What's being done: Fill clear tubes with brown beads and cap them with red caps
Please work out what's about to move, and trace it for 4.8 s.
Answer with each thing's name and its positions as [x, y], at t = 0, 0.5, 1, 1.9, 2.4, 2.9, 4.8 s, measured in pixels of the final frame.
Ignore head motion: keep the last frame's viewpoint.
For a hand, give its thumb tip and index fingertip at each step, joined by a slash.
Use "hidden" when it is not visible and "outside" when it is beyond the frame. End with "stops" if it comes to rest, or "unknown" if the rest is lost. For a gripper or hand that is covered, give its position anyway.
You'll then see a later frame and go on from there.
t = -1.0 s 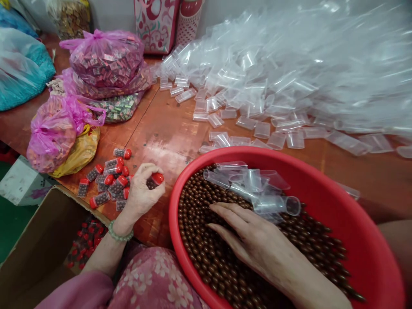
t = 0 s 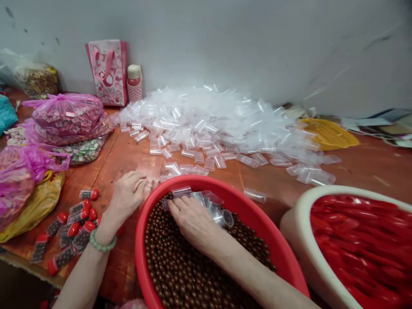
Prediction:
clear plastic tube: hidden hidden [156, 163] [179, 206] [201, 246] [188, 239] hidden
clear plastic tube: [167, 203] [169, 208] [195, 234] hidden hidden hidden [166, 231]
left hand: [145, 179]/[147, 179] [163, 155]/[163, 152] [158, 165]/[158, 168] [179, 246]/[178, 248] [194, 257]/[202, 251] [190, 251]/[200, 235] unknown
right hand: [176, 211]/[169, 208] [173, 215]/[167, 203] [195, 247]/[186, 229] [221, 252]/[214, 255] [217, 258]/[205, 241] [205, 249]/[194, 233] [380, 260]/[364, 239]

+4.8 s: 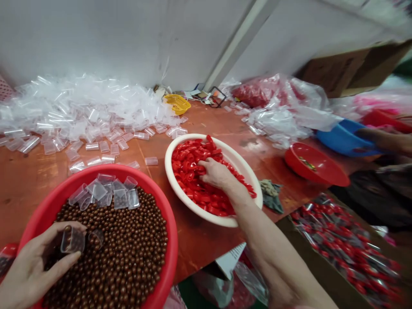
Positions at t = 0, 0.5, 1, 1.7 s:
clear plastic tube: hidden [120, 225] [125, 204] [110, 208]
handful of red caps: hidden [213, 156] [140, 193] [137, 209]
right hand: [202, 176]/[197, 167] [201, 168]/[204, 163] [142, 200]/[139, 195] unknown

